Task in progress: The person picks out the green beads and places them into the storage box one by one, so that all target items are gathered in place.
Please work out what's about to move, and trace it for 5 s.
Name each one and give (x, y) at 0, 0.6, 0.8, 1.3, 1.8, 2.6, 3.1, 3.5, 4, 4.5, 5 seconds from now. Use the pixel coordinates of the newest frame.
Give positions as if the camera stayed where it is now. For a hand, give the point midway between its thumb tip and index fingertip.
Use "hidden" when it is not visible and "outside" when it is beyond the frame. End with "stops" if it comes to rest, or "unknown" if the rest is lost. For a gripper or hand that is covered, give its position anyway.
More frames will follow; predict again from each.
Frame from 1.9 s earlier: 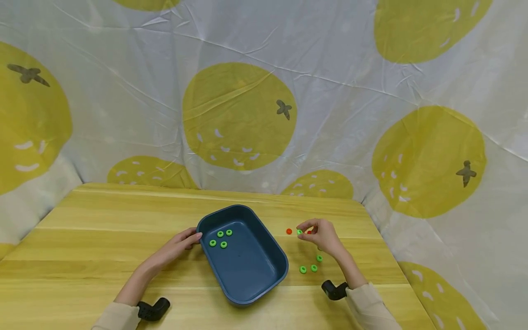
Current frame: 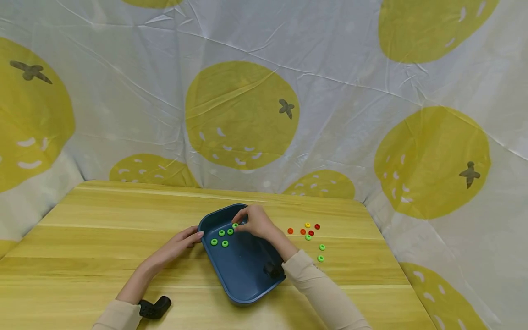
green ring bead: (235, 225) (233, 240) stops
right hand: (228, 228) (224, 243) (225, 244) (226, 245) (226, 242) (234, 223) (256, 215) (274, 218) (293, 225) (302, 232) (302, 238)

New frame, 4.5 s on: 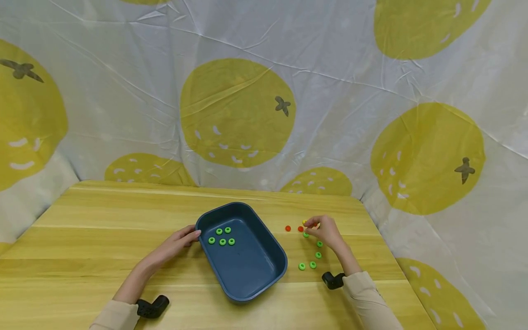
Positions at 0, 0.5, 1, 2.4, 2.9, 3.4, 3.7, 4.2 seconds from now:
green ring bead: (305, 235) (305, 234) (305, 233) (280, 207) (260, 201) (243, 207) (237, 214) (236, 232)
right hand: (300, 230) (299, 235) (299, 236) (273, 208) (253, 203) (236, 208) (229, 216) (227, 233)

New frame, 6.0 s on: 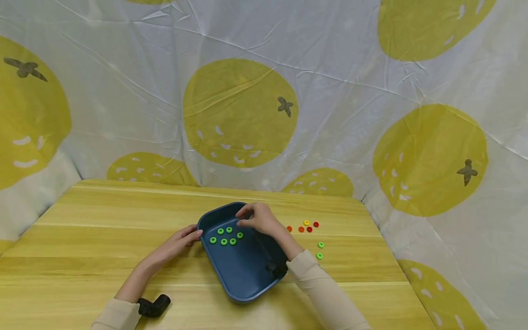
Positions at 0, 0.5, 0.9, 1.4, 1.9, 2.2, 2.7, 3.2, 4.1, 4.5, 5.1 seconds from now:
green ring bead: (303, 267) (303, 267) (303, 267) (303, 267) (303, 267) (303, 267) (303, 267) (303, 266) (302, 236) (289, 223) (266, 217)
right hand: (231, 221) (245, 210) (264, 213) (283, 230) (295, 252) (295, 263) (295, 269) (296, 268) (294, 238) (281, 226) (258, 218)

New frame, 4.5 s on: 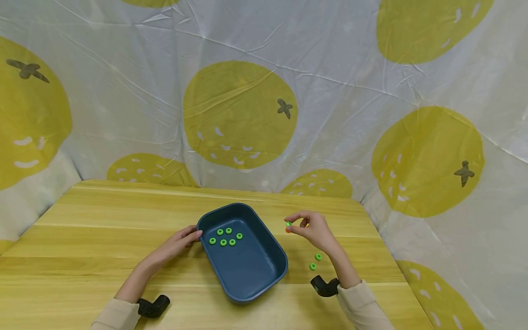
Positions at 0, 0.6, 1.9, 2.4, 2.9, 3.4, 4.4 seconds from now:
green ring bead: (288, 224) (266, 217) (225, 230) (219, 241) (218, 251) stops
right hand: (281, 227) (258, 219) (215, 233) (209, 244) (208, 255) (208, 252) (218, 230)

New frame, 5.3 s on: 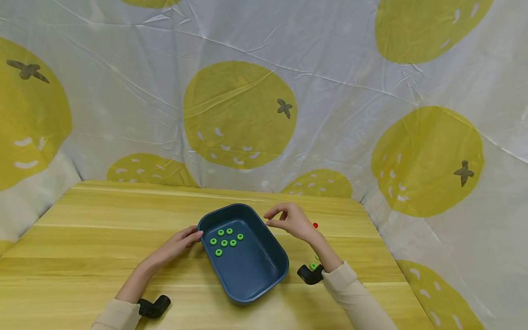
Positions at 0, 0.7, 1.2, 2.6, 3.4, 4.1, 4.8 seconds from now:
green ring bead: (320, 245) (320, 245) (320, 245) (320, 246) (317, 234) (295, 220) (269, 211)
right hand: (260, 222) (292, 229) (308, 236) (314, 248) (308, 235) (288, 222) (261, 213)

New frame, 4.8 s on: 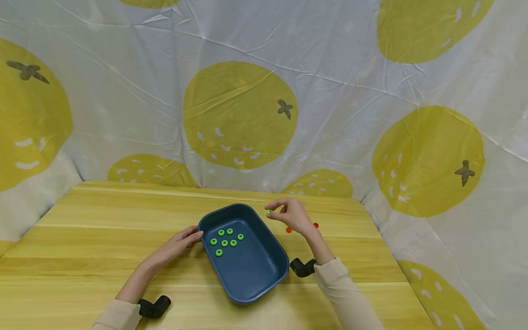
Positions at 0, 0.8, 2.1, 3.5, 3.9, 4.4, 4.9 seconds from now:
green ring bead: (270, 212) (241, 226) (234, 237) stops
right hand: (261, 213) (233, 228) (226, 237) (247, 215) (263, 212) (291, 212) (309, 232)

